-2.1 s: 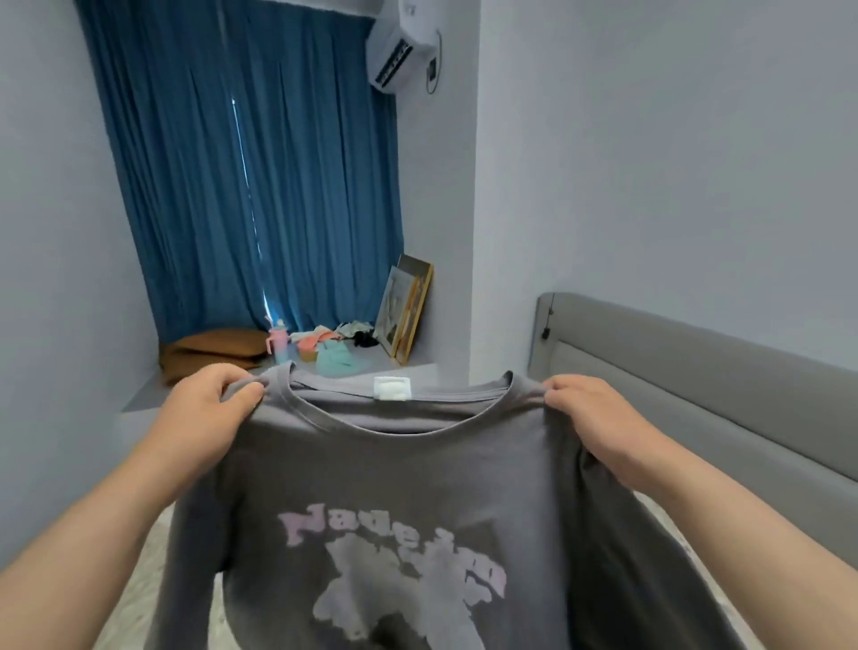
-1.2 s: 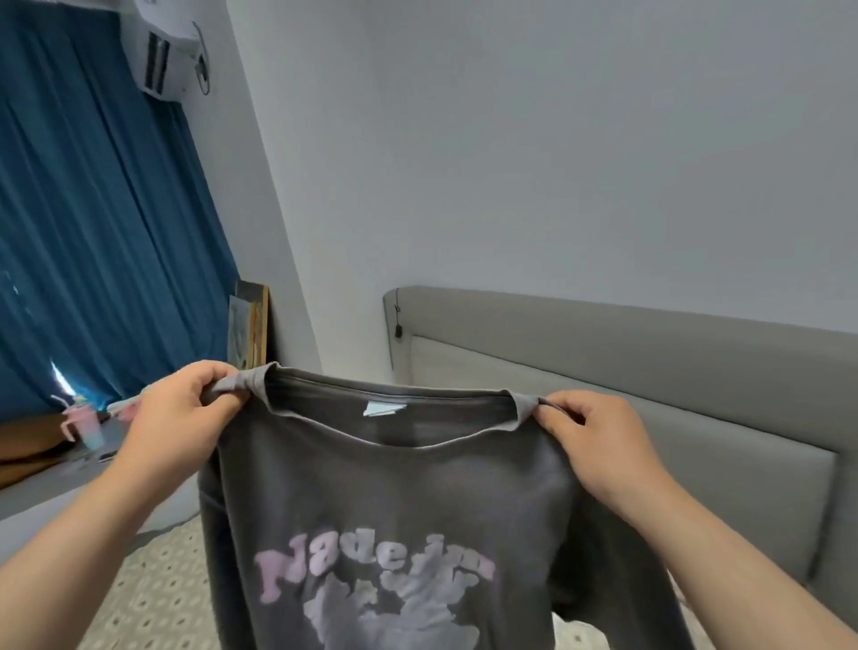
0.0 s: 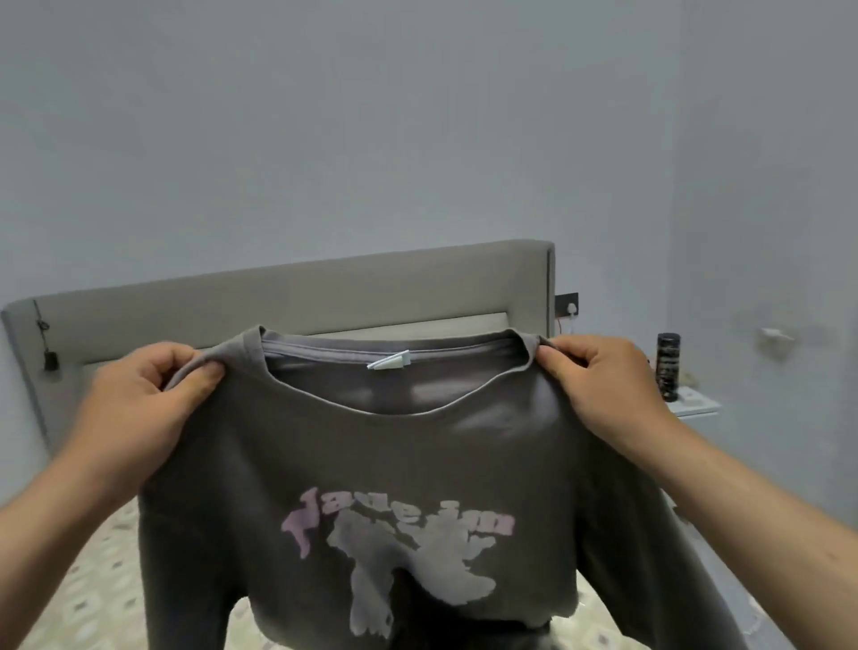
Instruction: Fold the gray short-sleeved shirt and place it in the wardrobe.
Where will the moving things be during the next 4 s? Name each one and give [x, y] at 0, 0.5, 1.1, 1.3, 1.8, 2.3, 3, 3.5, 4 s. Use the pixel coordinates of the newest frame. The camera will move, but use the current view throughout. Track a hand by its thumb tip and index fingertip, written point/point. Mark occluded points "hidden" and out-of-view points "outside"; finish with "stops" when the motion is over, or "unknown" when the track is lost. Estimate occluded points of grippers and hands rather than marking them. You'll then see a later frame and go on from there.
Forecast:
gray printed T-shirt: [402, 536] [382, 483] [475, 455] [473, 530] [456, 593] [435, 594] [450, 571] [450, 585] [440, 577]
left hand: [217, 362]/[219, 365] [106, 244]/[123, 252] [326, 329]/[324, 342] [359, 470]/[352, 484] [364, 514]/[367, 528] [367, 484]/[357, 486] [323, 543]/[304, 550] [255, 544]/[243, 550] [277, 577]/[275, 572]
right hand: [537, 342]/[527, 356] [591, 180]/[569, 182] [569, 304]/[568, 322] [547, 437]/[549, 448] [512, 495]/[507, 504] [481, 465]/[488, 462] [405, 556]/[421, 529] [372, 588]/[380, 560] [377, 593]/[385, 571]

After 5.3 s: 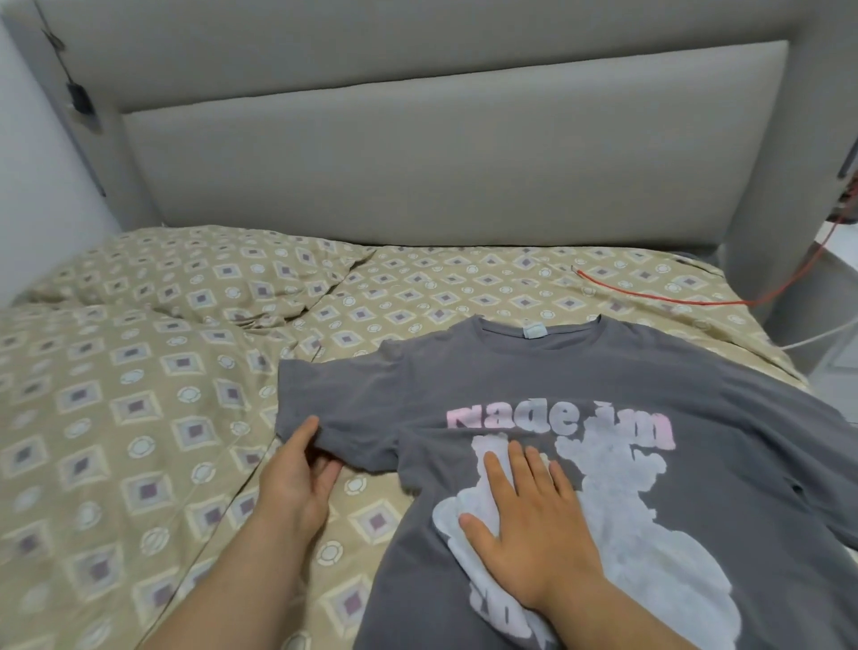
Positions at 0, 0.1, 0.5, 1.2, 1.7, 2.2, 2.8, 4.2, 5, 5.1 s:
gray printed T-shirt: [576, 496] [579, 496] [581, 501] [599, 545] outside outside outside [612, 496] [636, 515] [643, 520]
left hand: [321, 418]/[320, 414] [322, 409]/[323, 403] [327, 427]/[320, 413] [473, 378]/[485, 402] outside outside outside [842, 505]/[751, 407] [838, 473]/[763, 388] [781, 454]/[704, 379]
right hand: [466, 509]/[489, 443] [466, 506]/[489, 442] [466, 537]/[490, 458] [466, 532]/[490, 461] outside outside outside outside outside outside

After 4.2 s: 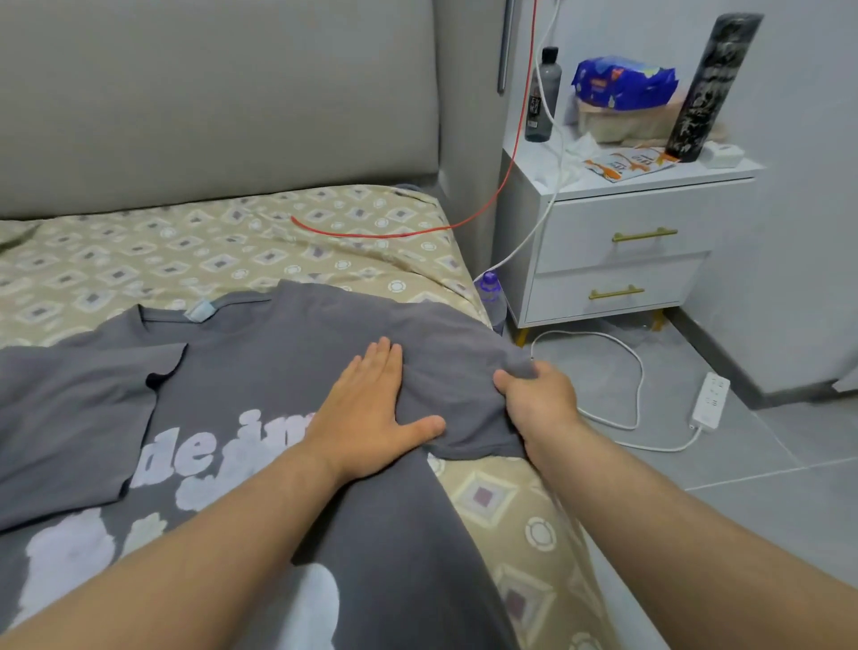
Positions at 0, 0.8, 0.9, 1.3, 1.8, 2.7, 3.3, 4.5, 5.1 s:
gray printed T-shirt: [268, 469] [286, 482] [276, 490] [235, 503] [218, 526] outside hidden hidden outside
left hand: [438, 418]/[397, 337] [448, 385]/[416, 314] [393, 383]/[359, 318] [201, 378]/[208, 355] [231, 404]/[222, 369] outside unknown
right hand: [495, 369]/[503, 367] [506, 357]/[487, 329] [493, 343]/[475, 304] [256, 395]/[268, 337] [247, 478]/[291, 409] outside unknown

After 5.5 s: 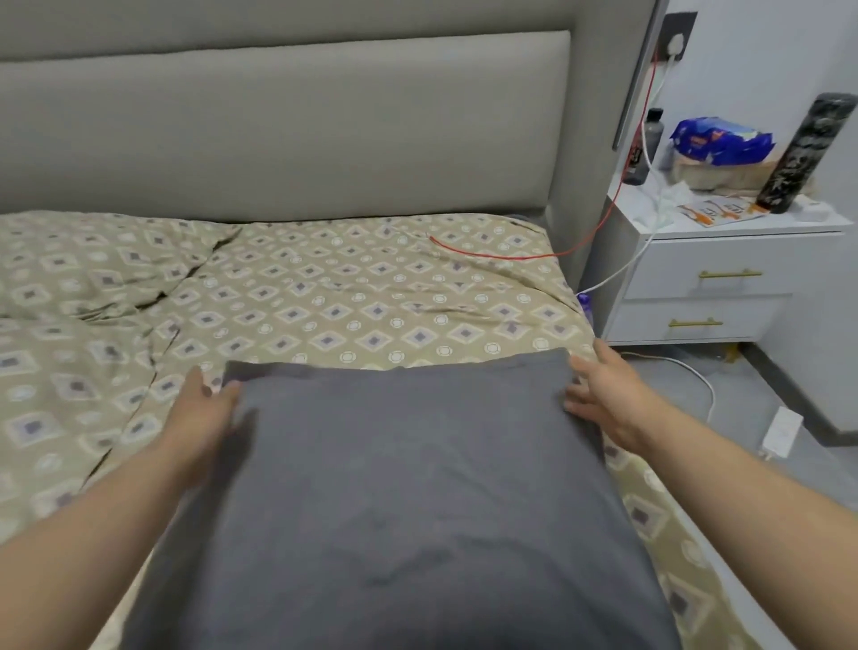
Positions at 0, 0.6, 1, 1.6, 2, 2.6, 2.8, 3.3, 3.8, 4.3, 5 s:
gray printed T-shirt: [402, 503] [394, 529] outside outside [406, 588] [379, 586] [382, 589] [385, 595] [403, 615] outside [410, 624]
left hand: [235, 381]/[210, 370] [167, 648]/outside outside [55, 506]/[100, 457] [248, 421]/[238, 394] [471, 626]/[434, 534] outside/[480, 554] [487, 583]/[460, 544] outside outside outside/[399, 568]
right hand: [566, 361]/[565, 343] [624, 634]/[610, 634] [838, 613]/[793, 564] [785, 516]/[714, 424] [591, 433]/[592, 372] [615, 600]/[607, 582] [627, 591]/[618, 561] [642, 586]/[624, 584] outside outside [655, 636]/outside

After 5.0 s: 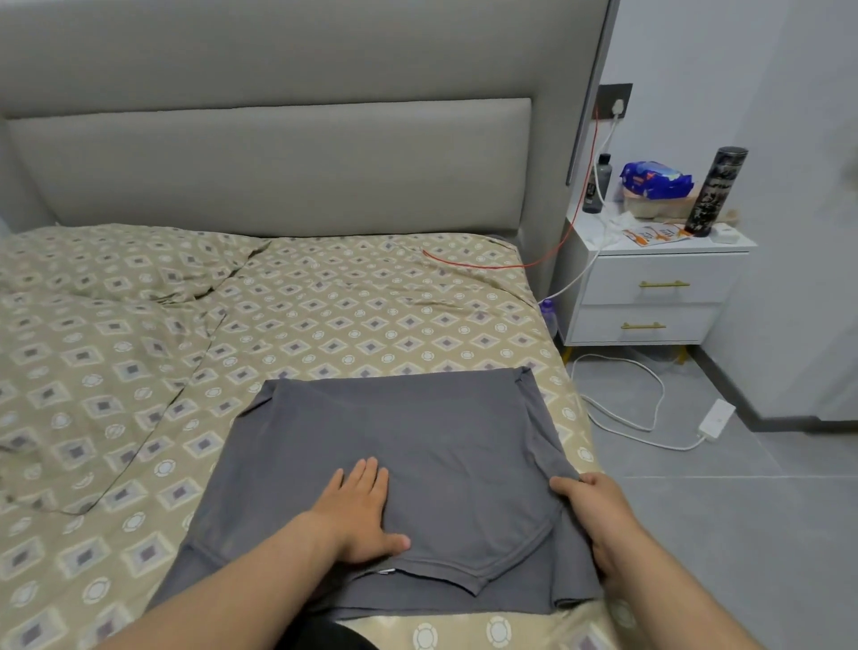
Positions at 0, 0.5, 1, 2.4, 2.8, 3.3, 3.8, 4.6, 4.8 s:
gray printed T-shirt: [391, 482] [349, 485] [324, 485] [301, 502] [305, 503] [295, 490] [291, 561] [317, 492] [326, 497]
left hand: [408, 538]/[386, 460] [449, 442]/[465, 458] [389, 439]/[398, 425] [221, 544]/[200, 540] [197, 563]/[185, 587] [178, 547]/[181, 555] outside/[193, 629] [221, 441]/[238, 474] [237, 450]/[245, 479]
right hand: [546, 487]/[555, 493] [469, 482]/[448, 429] [375, 490]/[346, 464] [416, 559]/[417, 558] [402, 561]/[415, 566] [399, 512]/[402, 526] [447, 585]/[399, 568] [412, 424]/[410, 444] [409, 427]/[408, 446]

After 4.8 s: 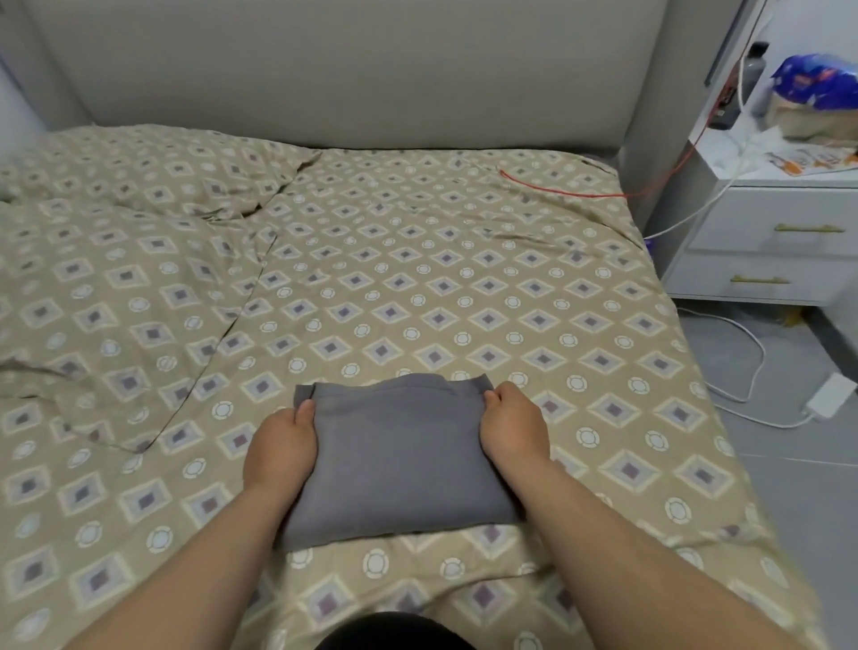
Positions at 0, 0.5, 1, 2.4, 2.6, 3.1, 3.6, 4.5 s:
gray printed T-shirt: [398, 460] [392, 454] [396, 451] [427, 511] [512, 545] [685, 554] [628, 481] outside
left hand: [298, 398]/[307, 429] [398, 487]/[389, 422] [384, 410]/[339, 371] [352, 522]/[344, 519] [423, 547]/[424, 507] [609, 519]/[586, 485] [565, 450]/[556, 441] outside
right hand: [496, 389]/[494, 411] [416, 461]/[421, 412] [425, 414]/[452, 376] [523, 542]/[516, 526] [626, 601]/[603, 548] [827, 552]/[798, 514] [704, 446]/[702, 445] outside

